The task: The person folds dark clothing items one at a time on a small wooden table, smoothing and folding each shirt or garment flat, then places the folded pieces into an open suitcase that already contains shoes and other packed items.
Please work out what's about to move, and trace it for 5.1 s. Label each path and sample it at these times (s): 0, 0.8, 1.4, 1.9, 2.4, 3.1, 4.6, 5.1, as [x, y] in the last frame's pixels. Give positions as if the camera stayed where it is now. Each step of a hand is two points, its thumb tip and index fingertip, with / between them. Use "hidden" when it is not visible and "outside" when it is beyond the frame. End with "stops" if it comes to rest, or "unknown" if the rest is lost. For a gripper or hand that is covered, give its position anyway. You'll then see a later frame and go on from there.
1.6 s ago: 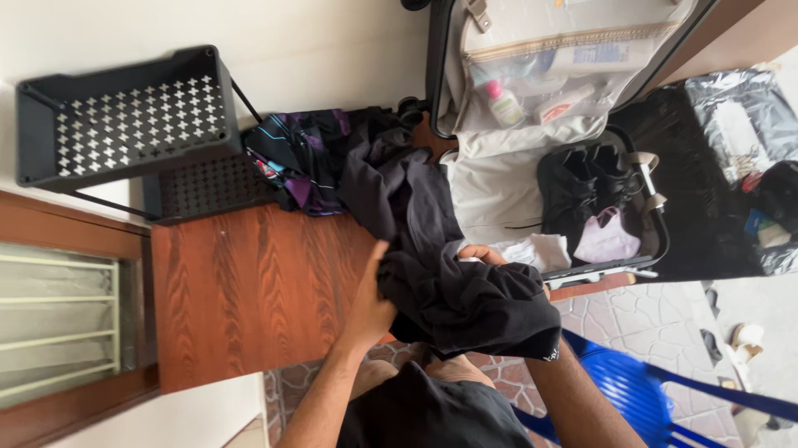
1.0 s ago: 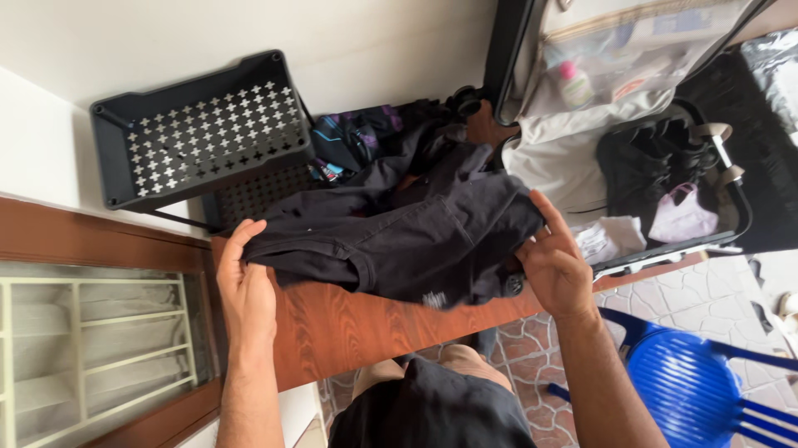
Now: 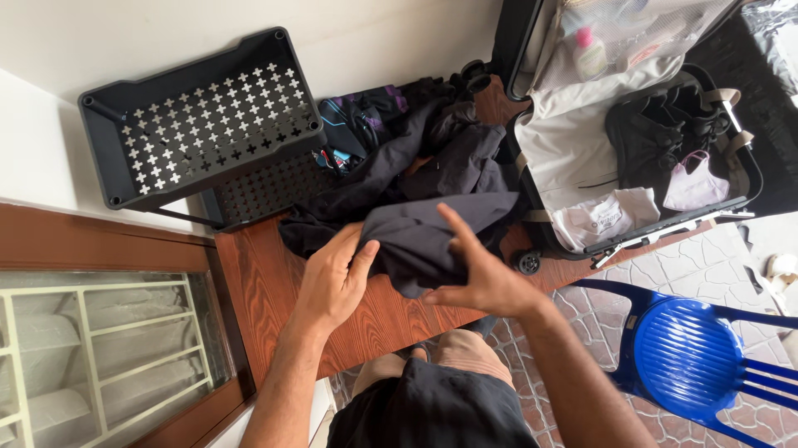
black long-sleeve shirt with white and red print: [405, 236] [306, 250] [357, 276] [369, 273] [373, 269] [363, 264] [383, 253] [379, 255]
dark grey garment: [468, 162] [468, 162] [468, 162] [453, 164] [437, 109] [417, 109] stops
left hand: [370, 239]/[377, 227] [186, 308]/[129, 229] [259, 282]/[243, 260] [320, 296]/[304, 283] [330, 317]/[284, 299] [267, 278]/[270, 264] [300, 296]/[275, 282] [269, 283]/[263, 276]
right hand: [429, 300]/[442, 204] [414, 271]/[412, 255] [453, 268]/[474, 260] [472, 186]/[497, 190] [458, 111]/[454, 103] [424, 291]/[425, 274] [498, 199]/[505, 207] [491, 227]/[498, 198]

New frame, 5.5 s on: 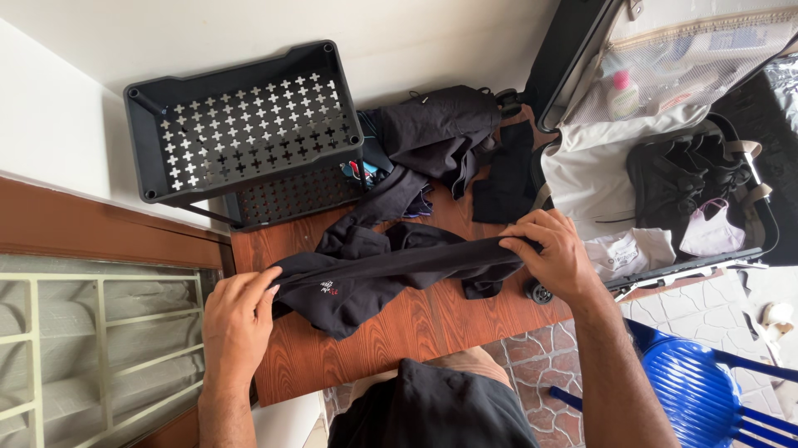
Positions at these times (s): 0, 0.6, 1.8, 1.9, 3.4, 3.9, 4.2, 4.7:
black long-sleeve shirt with white and red print: [387, 268] [387, 268] [399, 265] [403, 269] [396, 263] [400, 267] [399, 268] [400, 282]
left hand: [274, 287]/[275, 273] [289, 286]/[289, 291] [352, 309]/[330, 262] [356, 318]/[342, 284] [349, 347]/[299, 307] [352, 322]/[332, 338] [324, 303]/[299, 264] [307, 357]/[303, 354]
right hand: [505, 243]/[506, 235] [498, 248]/[497, 229] [476, 285]/[459, 236] [464, 293]/[448, 247] [501, 300]/[488, 280] [477, 311]/[484, 274] [484, 263]/[494, 234] [481, 265]/[503, 246]

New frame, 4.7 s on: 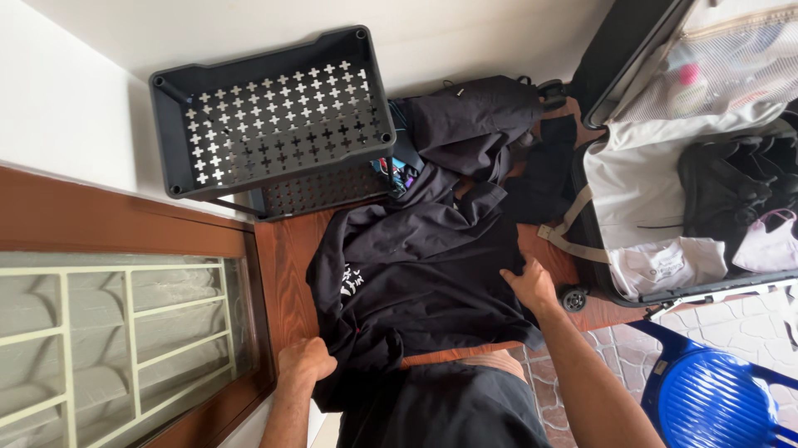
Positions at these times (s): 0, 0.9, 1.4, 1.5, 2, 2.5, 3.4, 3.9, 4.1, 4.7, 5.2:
black long-sleeve shirt with white and red print: [418, 286] [412, 280] [409, 274] [408, 273] [415, 253] [417, 241] [419, 251] [420, 255] [421, 259] [412, 254] [415, 264]
left hand: [321, 359]/[317, 354] [266, 258]/[275, 246] [330, 252]/[310, 226] [333, 249]/[318, 228] [300, 208]/[283, 204] [322, 215]/[297, 177] [326, 344]/[316, 340] [319, 322]/[326, 334] [314, 316]/[307, 320] [269, 329]/[264, 329] [284, 339]/[278, 336]
right hand: [502, 272]/[527, 253] [535, 251]/[522, 249] [490, 234]/[470, 210] [482, 232]/[467, 211] [521, 178]/[521, 161] [497, 184]/[500, 152] [474, 336]/[471, 331] [467, 342]/[469, 334] [464, 349]/[468, 336] [493, 334]/[485, 325] [529, 339]/[529, 325]

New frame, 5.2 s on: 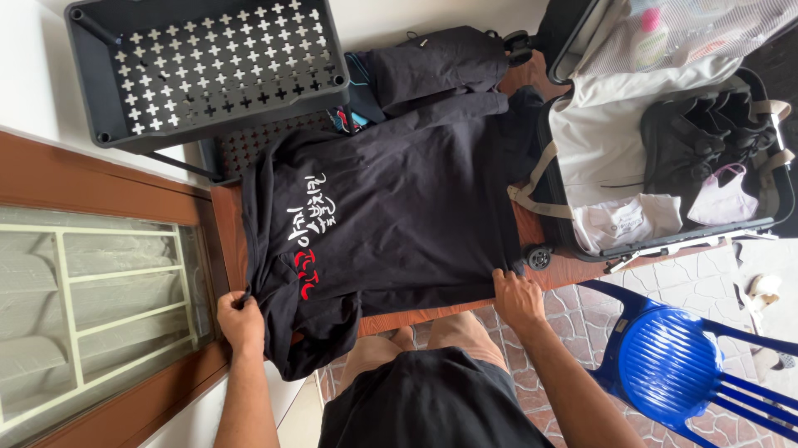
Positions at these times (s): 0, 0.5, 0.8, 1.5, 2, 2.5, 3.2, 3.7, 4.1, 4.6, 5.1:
black long-sleeve shirt with white and red print: [387, 218] [390, 218] [389, 210] [387, 201] [382, 202] [379, 214] [376, 199] [373, 204] [369, 203] [378, 223] [373, 212]
left hand: [250, 296]/[243, 293] [260, 251]/[235, 239] [263, 200]/[234, 190] [232, 169]/[236, 179] [300, 269]/[254, 250] [249, 297]/[250, 293] [301, 253]/[259, 220] [292, 295]/[278, 292] [239, 274]/[244, 284] [264, 313]/[253, 312] [210, 272]/[217, 267]
right hand: [500, 291]/[500, 278] [504, 231]/[502, 213] [495, 188]/[512, 170] [515, 144]/[531, 148] [464, 217]/[467, 200] [482, 274]/[474, 259] [480, 226]/[480, 217] [505, 217]/[507, 225] [484, 255]/[502, 241] [511, 257]/[503, 244] [522, 206]/[520, 203]

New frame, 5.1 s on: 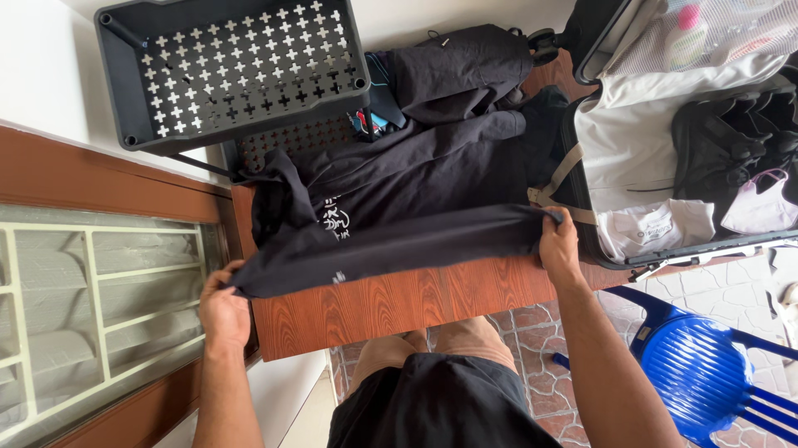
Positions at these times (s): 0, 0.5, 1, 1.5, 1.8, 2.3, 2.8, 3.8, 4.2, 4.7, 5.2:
left hand: [233, 274]/[240, 268] [258, 285]/[257, 293] [244, 288]/[241, 290] [247, 290]/[245, 295] [270, 305]/[249, 291] [251, 303]/[240, 293] [273, 298]/[251, 296] [294, 169]/[291, 159] [363, 243]/[365, 248] [299, 266]/[280, 240] [280, 280]/[277, 270]
right hand: [544, 215]/[542, 211] [520, 238]/[531, 221] [519, 228]/[541, 216] [521, 243]/[525, 245] [508, 257]/[509, 249] [532, 244]/[533, 240] [521, 240]/[531, 228] [478, 268]/[475, 248] [403, 251]/[410, 196] [433, 225]/[438, 208] [474, 239]/[486, 215]

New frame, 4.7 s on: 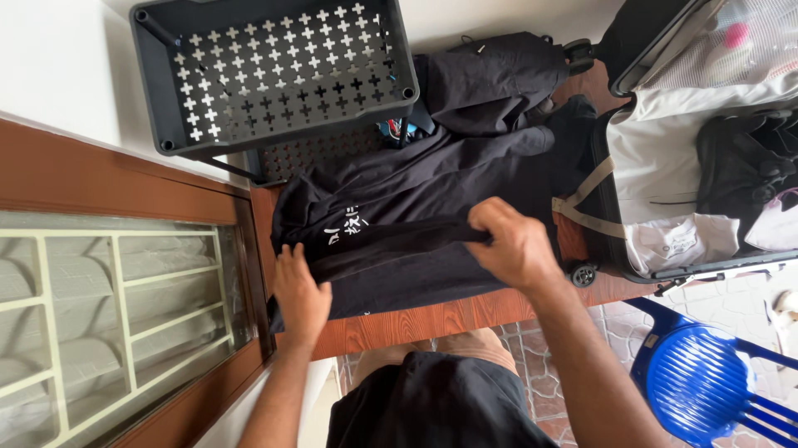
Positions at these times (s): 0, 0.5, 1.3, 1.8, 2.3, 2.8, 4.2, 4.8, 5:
black long-sleeve shirt with white and red print: [411, 230] [417, 232] [423, 233] [418, 232] [414, 232] [416, 244] [424, 251] [432, 248] [436, 241]
left hand: [322, 274]/[304, 247] [300, 287]/[298, 276] [286, 311]/[285, 287] [294, 324]/[290, 316] [274, 331]/[274, 315] [278, 347]/[275, 321] [340, 301]/[320, 289] [407, 172]/[390, 147] [419, 168]/[398, 168]
right hand: [472, 240]/[480, 223] [507, 252]/[520, 229] [551, 225]/[542, 210] [545, 266]/[564, 248] [538, 257]/[557, 242] [567, 278]/[561, 252] [504, 288]/[517, 258] [510, 216]/[515, 187] [503, 200]/[505, 186]

